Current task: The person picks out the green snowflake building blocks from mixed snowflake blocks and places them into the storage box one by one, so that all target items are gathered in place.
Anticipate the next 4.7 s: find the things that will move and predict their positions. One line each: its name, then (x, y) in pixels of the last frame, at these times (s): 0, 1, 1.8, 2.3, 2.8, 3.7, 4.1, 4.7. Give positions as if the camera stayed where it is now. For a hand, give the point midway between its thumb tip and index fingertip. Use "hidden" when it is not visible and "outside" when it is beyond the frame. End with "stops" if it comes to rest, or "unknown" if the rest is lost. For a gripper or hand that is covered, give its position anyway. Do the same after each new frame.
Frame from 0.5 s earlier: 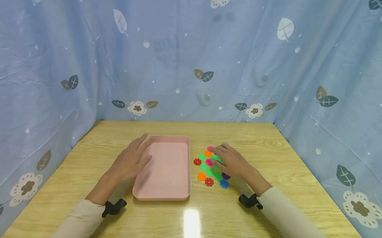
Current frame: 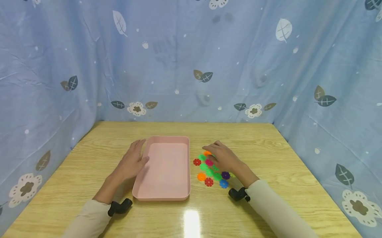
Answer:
green snowflake block: (202, 158) (202, 157) (185, 154) (166, 159) (155, 174) (148, 181) stops
left hand: (146, 148) (145, 154) stops
right hand: (206, 154) (203, 159) (186, 153) (167, 158) (156, 173) (150, 182) (150, 181) (153, 173)

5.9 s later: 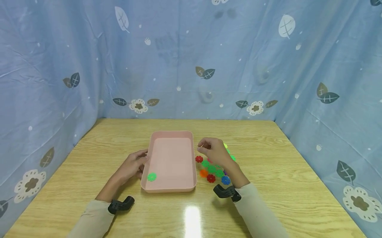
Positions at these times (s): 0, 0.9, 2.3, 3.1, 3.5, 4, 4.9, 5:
green snowflake block: (206, 164) (205, 164) (206, 162) (204, 155) (197, 151) (186, 153) (164, 169) (162, 170)
right hand: (198, 149) (207, 166) (209, 165) (207, 155) (199, 151) (188, 152) (165, 168) (165, 169)

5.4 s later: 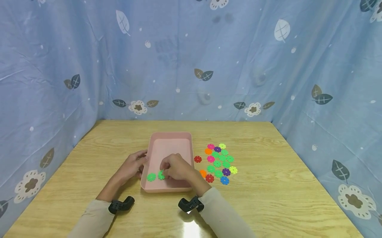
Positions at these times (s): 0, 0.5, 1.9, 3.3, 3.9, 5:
right hand: (163, 174) (162, 176) (161, 177) (172, 166) (185, 160) (208, 167)

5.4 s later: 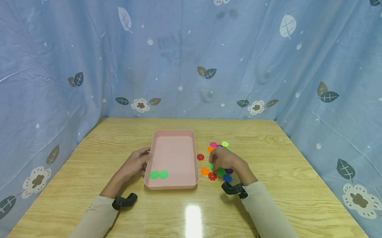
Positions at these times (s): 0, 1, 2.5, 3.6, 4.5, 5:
green snowflake block: (213, 167) (213, 166) (192, 160) (173, 171) stops
right hand: (213, 169) (213, 166) (193, 159) (175, 171) stops

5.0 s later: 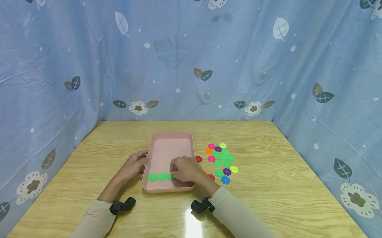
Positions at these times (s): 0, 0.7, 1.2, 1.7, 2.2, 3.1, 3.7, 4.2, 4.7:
green snowflake block: (218, 163) (218, 163) (218, 163) (218, 163) (218, 163) (218, 163) (218, 164) (217, 162) (210, 161)
right hand: (173, 175) (172, 170) (186, 159) (204, 157) (216, 159) (218, 164) (220, 163) (217, 162) (209, 159)

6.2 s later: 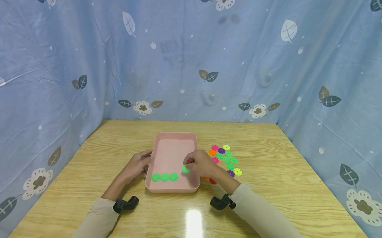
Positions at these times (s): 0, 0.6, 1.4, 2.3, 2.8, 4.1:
green snowflake block: (186, 169) (183, 175) stops
right hand: (186, 167) (183, 175) (185, 175) (182, 175) (183, 170) (202, 158)

